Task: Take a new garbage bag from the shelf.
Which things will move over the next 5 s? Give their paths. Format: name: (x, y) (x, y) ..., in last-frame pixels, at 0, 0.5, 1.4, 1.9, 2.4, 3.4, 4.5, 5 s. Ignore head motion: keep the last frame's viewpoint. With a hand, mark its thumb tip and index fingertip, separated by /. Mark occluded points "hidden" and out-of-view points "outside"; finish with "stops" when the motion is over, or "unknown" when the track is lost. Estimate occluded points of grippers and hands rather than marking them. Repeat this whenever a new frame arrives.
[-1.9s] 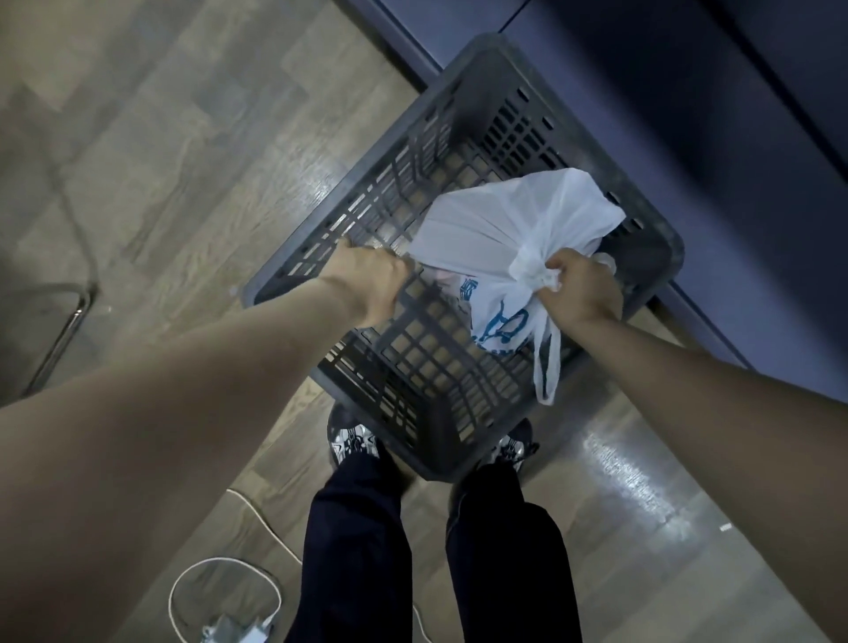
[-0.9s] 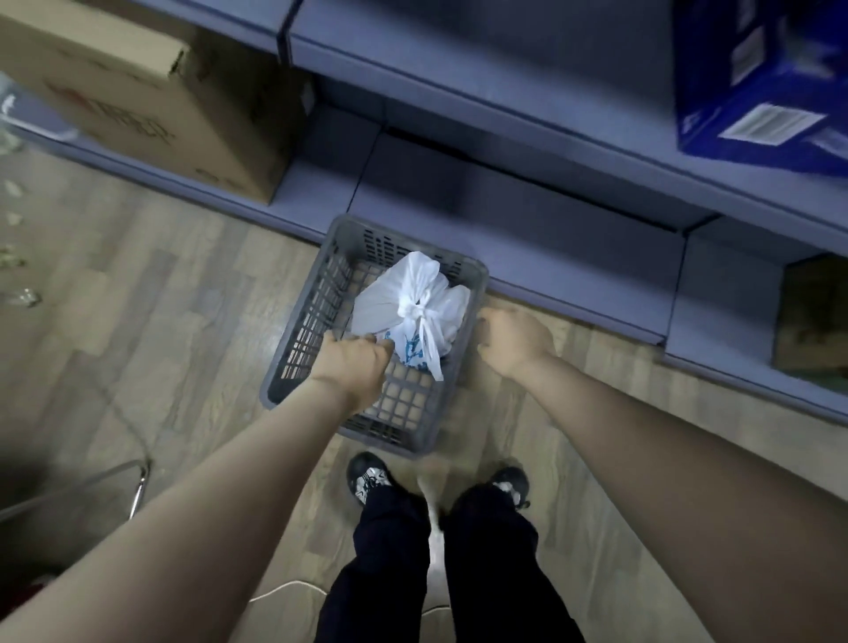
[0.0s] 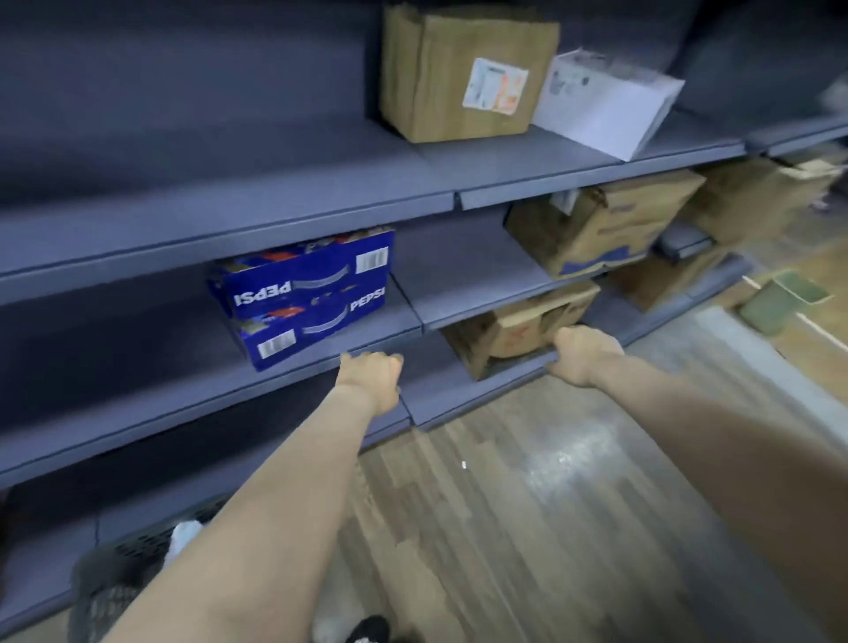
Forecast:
left hand: (394, 380)/(388, 368) (541, 339)/(540, 333) (833, 394)/(829, 391) outside outside outside outside outside
right hand: (545, 362)/(549, 348) (699, 390)/(702, 373) outside outside outside outside outside outside

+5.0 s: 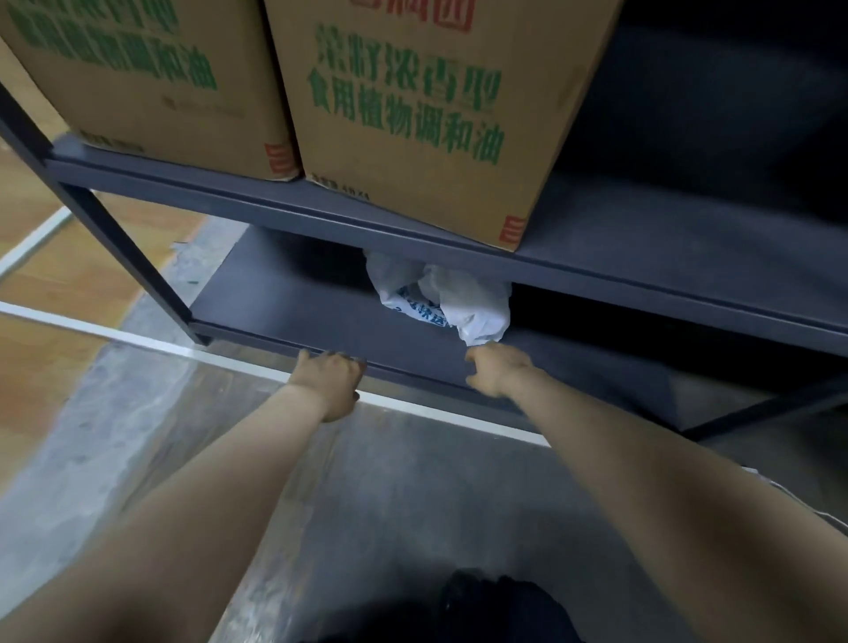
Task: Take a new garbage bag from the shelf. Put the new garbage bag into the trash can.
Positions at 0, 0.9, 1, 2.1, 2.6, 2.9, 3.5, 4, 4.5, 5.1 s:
plain white plastic garbage bag: hidden (445, 284) (445, 284) (438, 279) (442, 300) (445, 316) (424, 325) (407, 318) (287, 379) hidden
left hand: (357, 386)/(354, 365) (361, 379)/(366, 360) (363, 377)/(369, 357) (341, 393)/(351, 378) (349, 377)/(356, 358) (339, 388)/(342, 373) (333, 393)/(338, 374) (289, 406)/(295, 378) (181, 478)/(152, 420) unknown
right hand: (472, 377)/(470, 363) (445, 332)/(434, 306) (443, 332)/(429, 301) (455, 291)/(439, 267) (443, 313)/(450, 289) (448, 315)/(442, 289) (439, 306)/(414, 282) (436, 296)/(402, 268) (343, 335)/(294, 303) outside

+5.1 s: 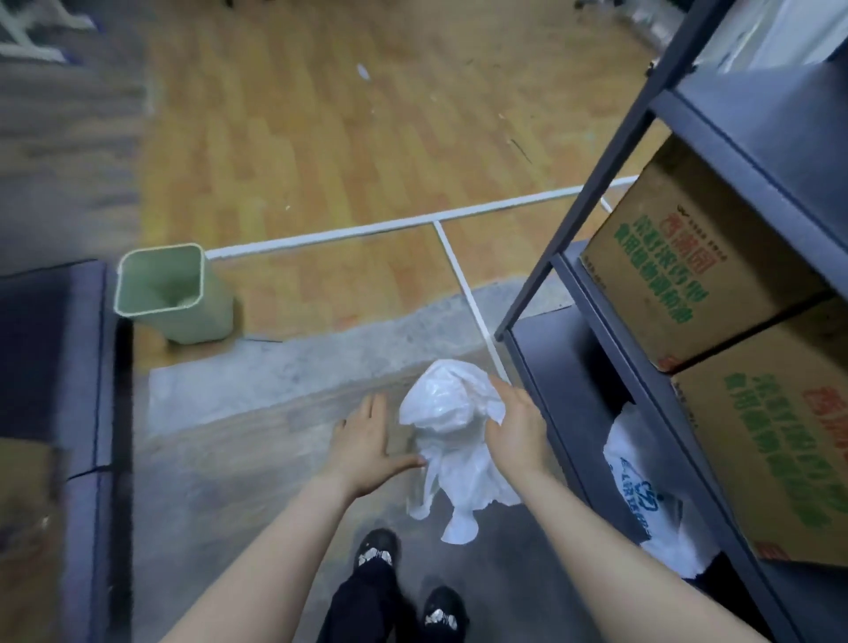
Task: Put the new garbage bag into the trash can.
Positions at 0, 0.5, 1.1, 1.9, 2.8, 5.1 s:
plain white plastic garbage bag: (454, 435) (224, 445) (238, 282) (126, 144) (47, 86) outside
left hand: (430, 454)/(390, 395) (195, 461)/(154, 379) (138, 304)/(68, 274) (78, 155)/outside (129, 101)/(46, 114) outside
right hand: (502, 417)/(490, 375) (275, 404)/(260, 362) (261, 243)/(249, 226) (128, 107)/(100, 104) (87, 72)/(75, 74) outside

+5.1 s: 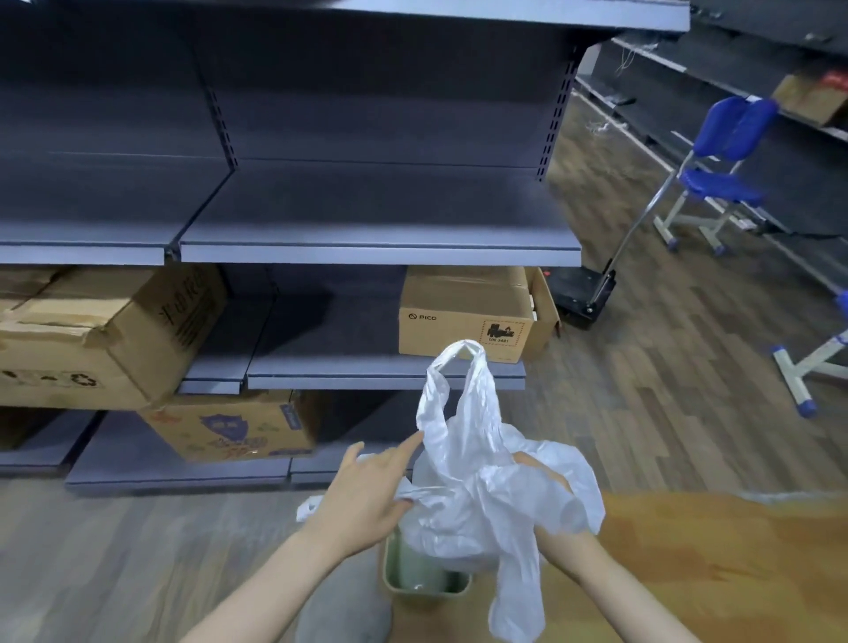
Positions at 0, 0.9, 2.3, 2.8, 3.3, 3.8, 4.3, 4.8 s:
plain white plastic garbage bag: (488, 491) (431, 499) (435, 555) (431, 533) (443, 501) (463, 506) (453, 530) (461, 509)
left hand: (419, 491)/(422, 421) (341, 529)/(377, 506) (381, 530)/(400, 536) (353, 512)/(362, 449) (415, 521)/(425, 514) (418, 508)/(426, 525) unknown
right hand: (511, 515)/(524, 512) (459, 519)/(496, 408) (463, 540)/(458, 526) (492, 508)/(496, 509) (419, 602)/(419, 568) (504, 539)/(445, 453) (562, 531)/(509, 467) (527, 530)/(517, 503)

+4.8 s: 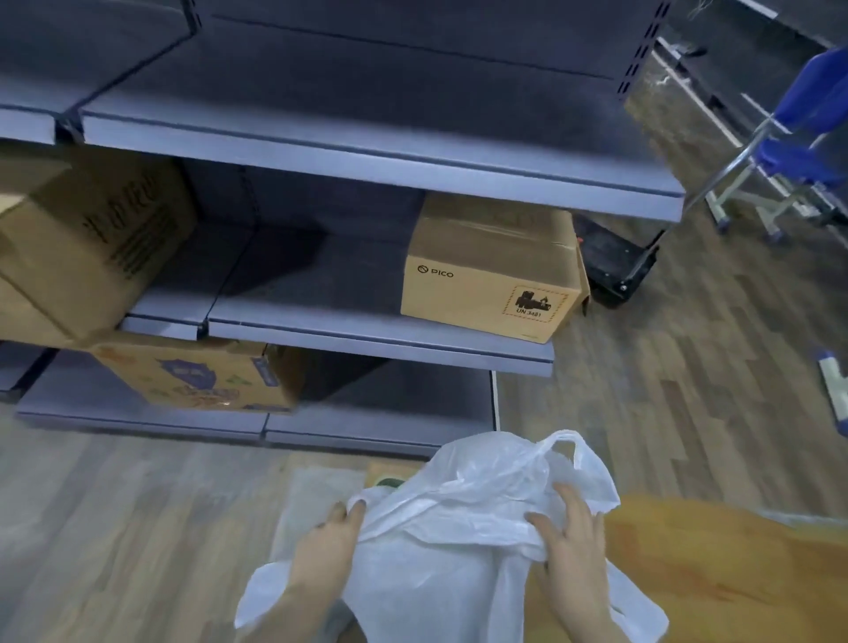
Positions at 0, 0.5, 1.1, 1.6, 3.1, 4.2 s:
plain white plastic garbage bag: (457, 530) (418, 542) (417, 543) (418, 551) (422, 567) (414, 554)
left hand: (345, 550)/(361, 494) (361, 549)/(377, 504) (390, 571)/(392, 527) (399, 559)/(399, 527) (387, 588)/(410, 594) (395, 585)/(395, 542)
right hand: (541, 568)/(532, 532) (439, 555)/(435, 533) (415, 549)/(413, 534) (421, 549)/(411, 539) (438, 600)/(441, 581) (433, 536)/(442, 483)

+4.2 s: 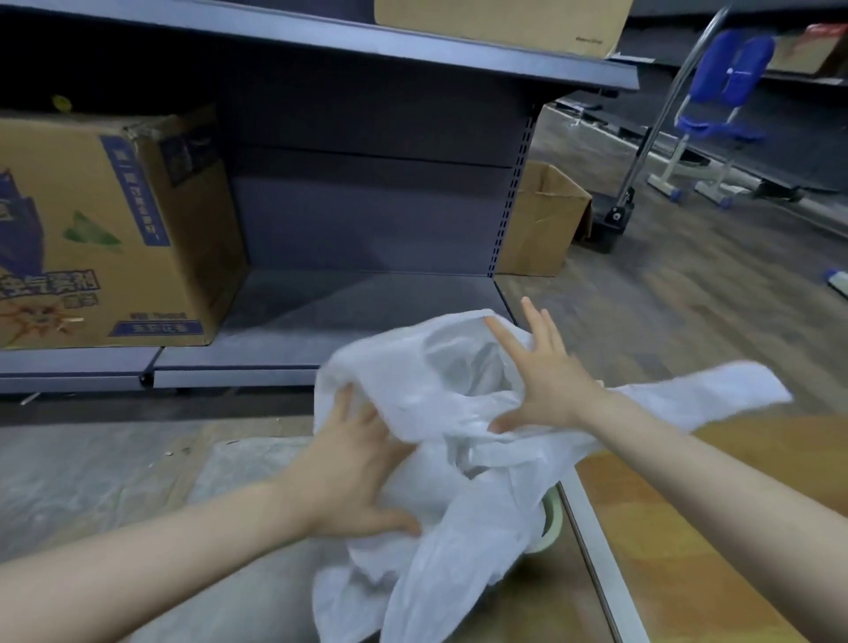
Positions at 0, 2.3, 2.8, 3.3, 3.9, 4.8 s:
plain white plastic garbage bag: (457, 457) (450, 454) (478, 459) (474, 460) (472, 470) (438, 471)
left hand: (431, 510)/(413, 438) (413, 393)/(406, 352) (408, 401)/(408, 362) (465, 428)/(420, 422) (372, 519)/(379, 522) (372, 446)/(374, 372)

